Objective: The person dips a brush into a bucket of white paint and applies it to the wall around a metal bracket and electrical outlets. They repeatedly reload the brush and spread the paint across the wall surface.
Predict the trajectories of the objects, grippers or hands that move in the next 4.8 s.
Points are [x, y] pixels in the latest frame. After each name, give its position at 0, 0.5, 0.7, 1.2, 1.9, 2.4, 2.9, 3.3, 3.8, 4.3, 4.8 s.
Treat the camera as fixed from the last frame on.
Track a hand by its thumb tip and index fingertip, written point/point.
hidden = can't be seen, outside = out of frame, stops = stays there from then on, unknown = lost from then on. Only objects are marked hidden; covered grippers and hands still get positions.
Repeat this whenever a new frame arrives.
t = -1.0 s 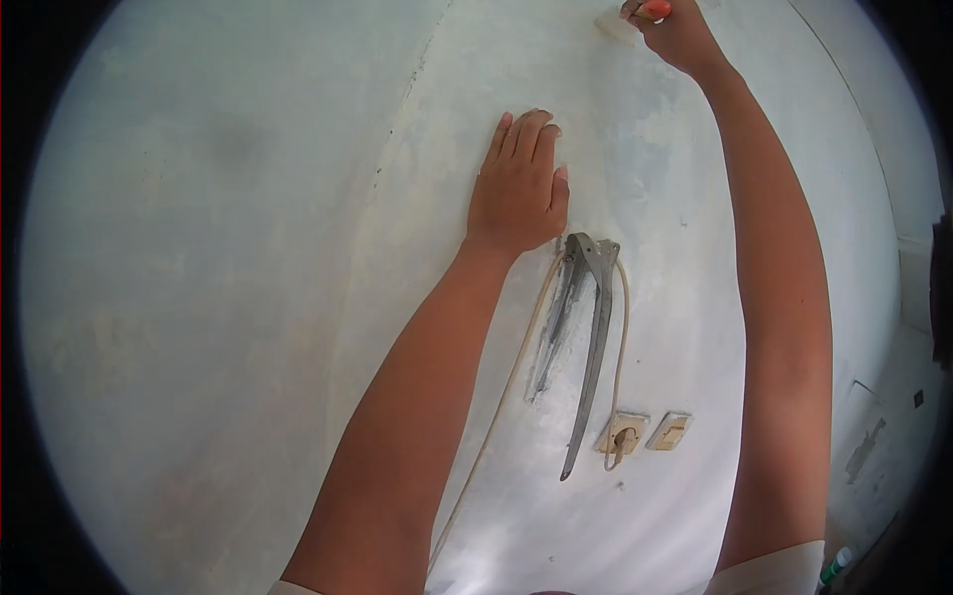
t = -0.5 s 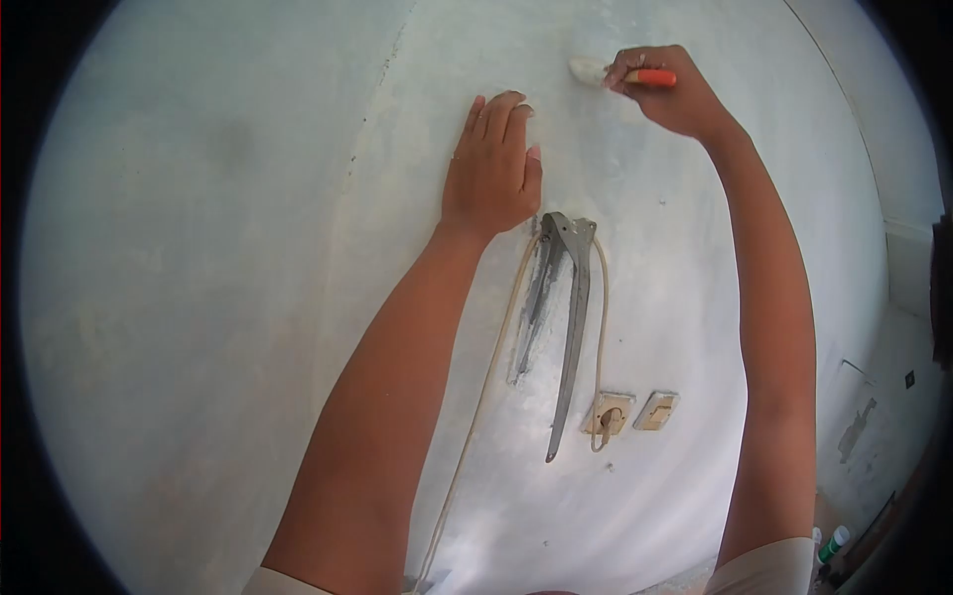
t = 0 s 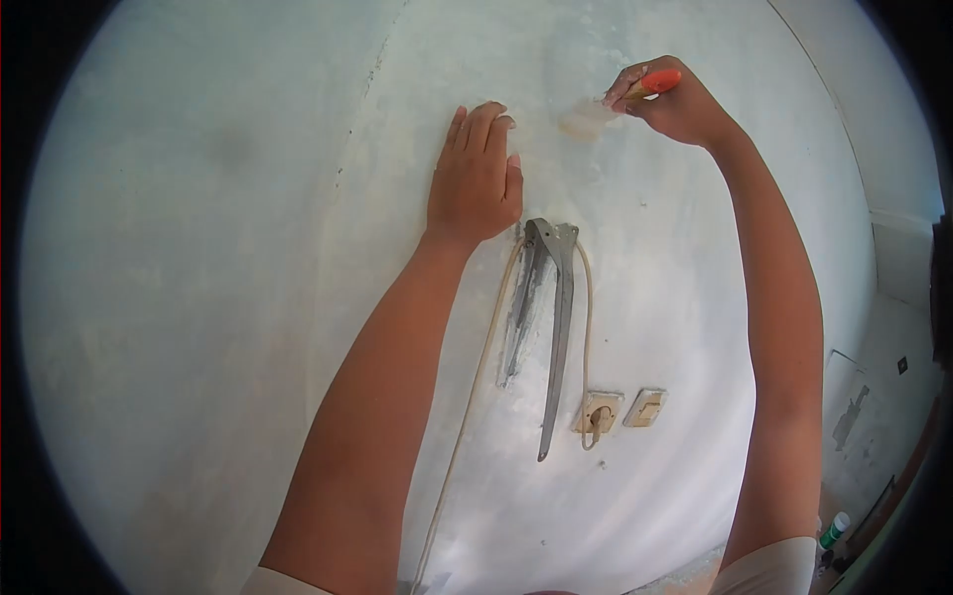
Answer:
paintbrush with orange-tipped handle: [619, 101] outside outside outside [630, 206] [650, 114] [649, 135] [656, 244] [633, 83] [595, 123] [613, 149]
left hand: [510, 159]/[512, 124] [510, 162]/[507, 127] [512, 156]/[506, 117] [520, 132]/[515, 95] [522, 157]/[521, 122] [534, 172]/[543, 142] [532, 171]/[542, 141] [529, 174]/[541, 148] [522, 179]/[536, 150] [509, 172]/[521, 138] [512, 173]/[523, 138]
right hand: [624, 106]/[614, 106] [614, 6]/[607, 7] outside outside [643, 218]/[624, 220] [655, 119]/[648, 117] [662, 145]/[643, 139] [663, 252]/[652, 254] [636, 85]/[637, 91] [616, 133]/[597, 130] [628, 147]/[608, 147]

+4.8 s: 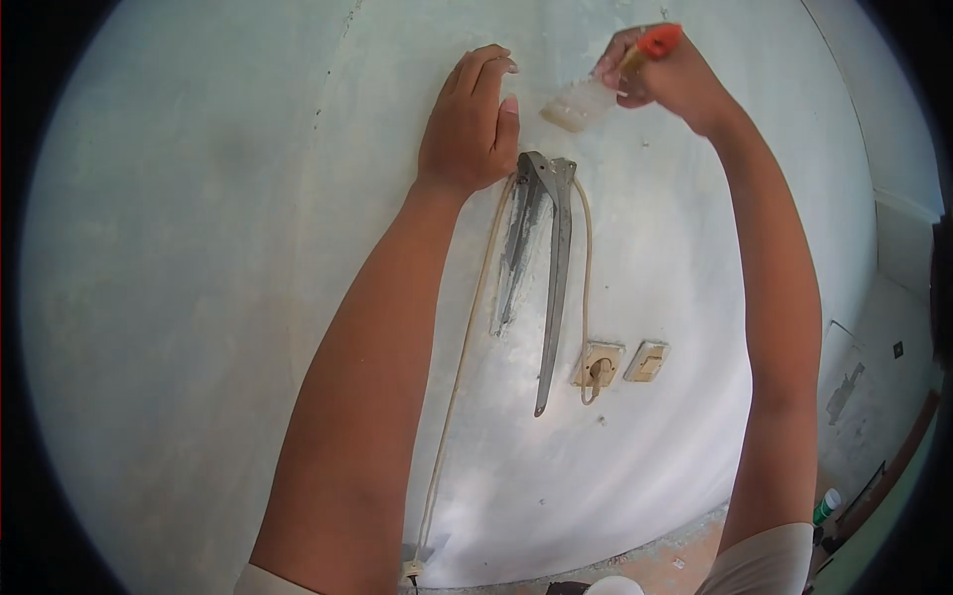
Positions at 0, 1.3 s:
paintbrush with orange-tipped handle: [614, 77] [634, 168]
right hand: [630, 77]/[608, 76] [641, 173]/[638, 178]

